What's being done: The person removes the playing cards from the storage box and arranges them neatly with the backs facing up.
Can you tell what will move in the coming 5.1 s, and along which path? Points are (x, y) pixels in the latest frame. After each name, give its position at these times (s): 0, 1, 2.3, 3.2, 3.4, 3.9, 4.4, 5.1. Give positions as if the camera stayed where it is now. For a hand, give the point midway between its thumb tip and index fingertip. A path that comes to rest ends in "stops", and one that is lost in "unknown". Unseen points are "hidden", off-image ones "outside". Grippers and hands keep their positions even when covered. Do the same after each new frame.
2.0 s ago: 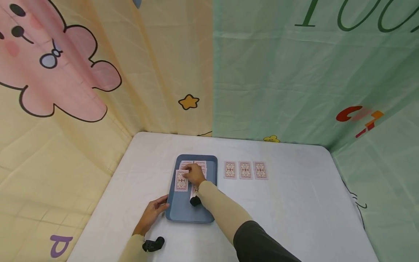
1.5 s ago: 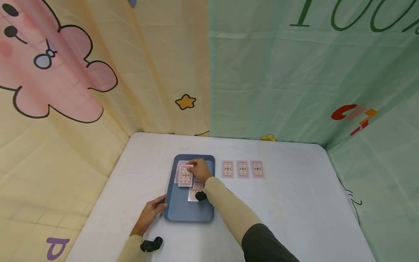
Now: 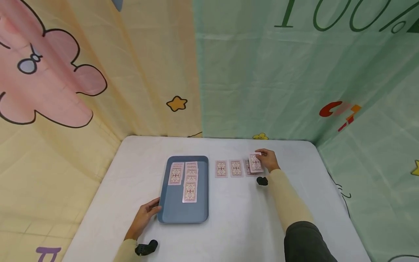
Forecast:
red-backed playing card: (255, 164) (264, 167) stops
right hand: (255, 154) (264, 158) (267, 157) (226, 154) (216, 155) (196, 158) (186, 164) (178, 170)

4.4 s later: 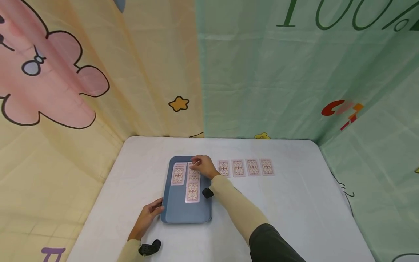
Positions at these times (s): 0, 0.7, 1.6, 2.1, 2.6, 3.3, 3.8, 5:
red-backed playing card: (178, 175) (178, 175) (177, 176) (177, 178) (177, 178) (178, 176) (187, 173) (225, 183)
right hand: (189, 164) (180, 170) (177, 173) (177, 174) (176, 174) (177, 168) (185, 164) (224, 174)

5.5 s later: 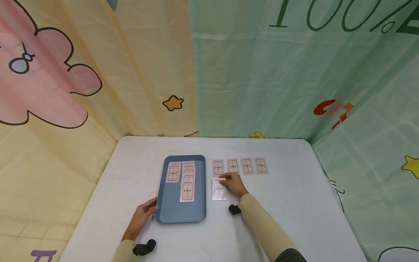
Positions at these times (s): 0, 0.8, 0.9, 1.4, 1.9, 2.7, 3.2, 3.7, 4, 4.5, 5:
right hand: (218, 181) (220, 180) (220, 180) (221, 179) (206, 171) (179, 168) (173, 168) (172, 170) (171, 171) (171, 172) (169, 168)

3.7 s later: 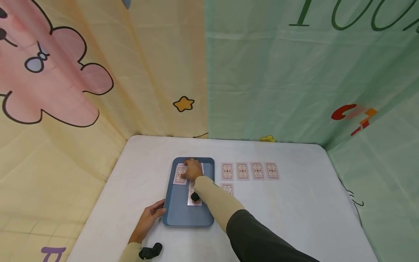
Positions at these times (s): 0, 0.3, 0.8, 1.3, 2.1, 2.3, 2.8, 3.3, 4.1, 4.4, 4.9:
red-backed playing card: (180, 175) (180, 176) (180, 176) (180, 176) (183, 175) (186, 175) (207, 176) (231, 182) (245, 195) stops
right hand: (180, 171) (180, 172) (179, 173) (178, 170) (182, 167) (185, 166) (205, 166) (230, 172) (245, 186) stops

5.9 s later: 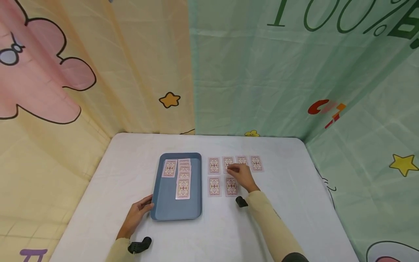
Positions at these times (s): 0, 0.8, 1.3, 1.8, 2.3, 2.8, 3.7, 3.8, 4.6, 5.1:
red-backed playing card: (170, 168) (170, 168) (170, 168) (170, 168) (168, 169) (168, 172) (167, 173) (168, 172) (185, 168) (208, 168)
right hand: (226, 170) (184, 166) (173, 165) (169, 163) (168, 166) (167, 169) (165, 165) (166, 164) (184, 159) (207, 159)

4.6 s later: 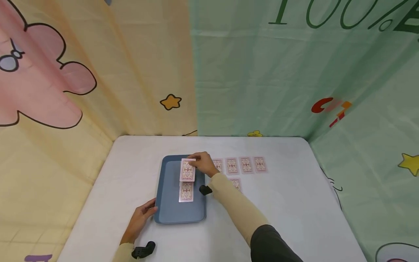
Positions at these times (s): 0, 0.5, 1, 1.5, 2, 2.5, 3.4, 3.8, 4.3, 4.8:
red-backed playing card: (188, 170) (211, 170) (234, 174) (249, 182) (252, 187) stops
right hand: (186, 161) (210, 161) (233, 166) (248, 173) (250, 178) (250, 179) (242, 173) (208, 173) (183, 178) (175, 182)

